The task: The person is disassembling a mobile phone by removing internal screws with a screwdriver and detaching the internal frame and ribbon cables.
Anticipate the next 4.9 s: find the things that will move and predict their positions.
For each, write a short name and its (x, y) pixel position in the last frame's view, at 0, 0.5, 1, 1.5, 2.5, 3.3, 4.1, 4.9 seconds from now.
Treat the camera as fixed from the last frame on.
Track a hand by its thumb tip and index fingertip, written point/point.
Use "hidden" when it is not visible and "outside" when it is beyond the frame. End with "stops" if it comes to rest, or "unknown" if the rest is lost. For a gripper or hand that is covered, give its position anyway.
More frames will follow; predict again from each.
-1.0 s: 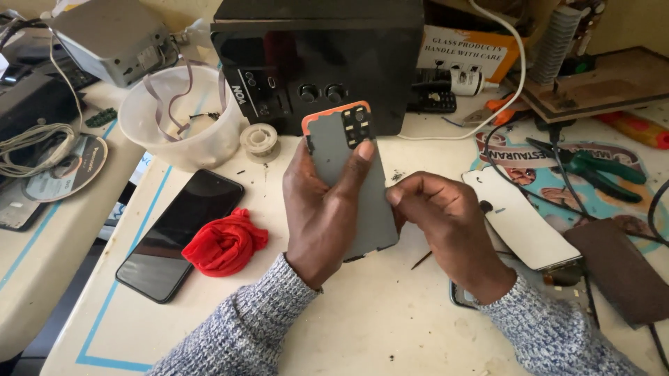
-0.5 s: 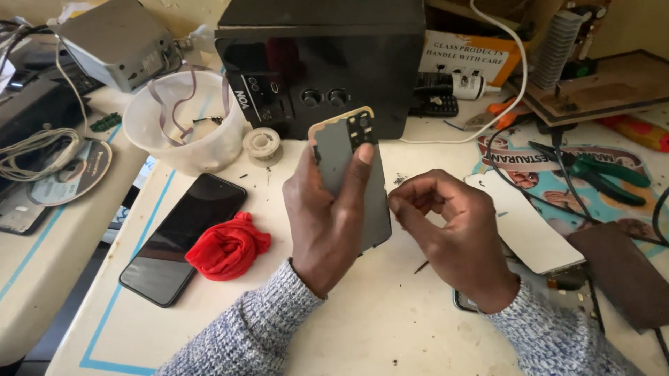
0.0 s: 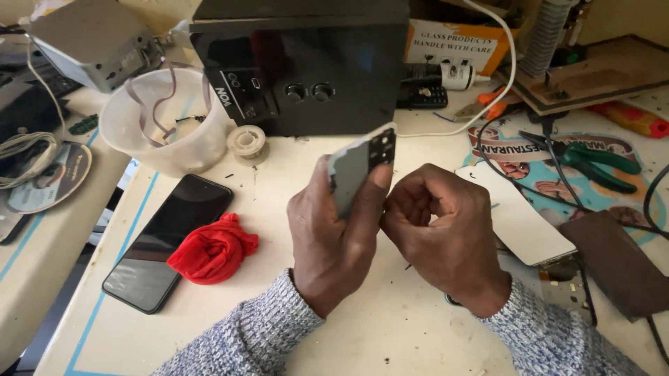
grey phone back cover: (359, 186) (330, 183) (337, 188) (338, 197) (342, 196) (344, 174) (302, 158) (396, 118)
left hand: (383, 175)/(368, 176) (332, 138)/(330, 137) (342, 141)/(339, 141) (348, 148)/(339, 161) (363, 158)/(354, 174) (371, 161)/(362, 166) (319, 128)/(312, 120) (335, 149)/(348, 152)
right hand: (386, 205)/(402, 213) (390, 221)/(400, 224) (388, 211)/(399, 220) (380, 223)/(396, 226) (384, 219)/(397, 223) (382, 197)/(411, 202) (388, 214)/(422, 209) (418, 166)/(414, 175)

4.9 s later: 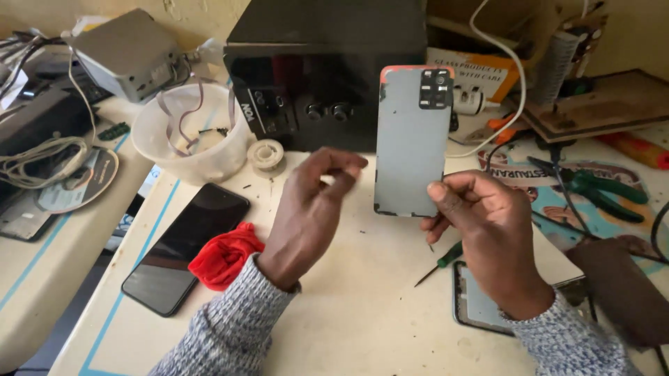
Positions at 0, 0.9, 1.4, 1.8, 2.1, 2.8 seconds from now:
grey phone back cover: (412, 142) (413, 146) (422, 141) (446, 129) (437, 132) (446, 151)
left hand: (354, 169)/(365, 172) (376, 205)/(379, 219) (377, 209)/(379, 217) (372, 197)/(389, 191) (388, 194)/(386, 201) (380, 210)/(374, 215)
right hand: (432, 189)/(427, 197) (423, 206)/(430, 210) (432, 198)/(438, 206) (440, 190)/(445, 201) (438, 193)/(445, 197) (404, 214)/(407, 217)

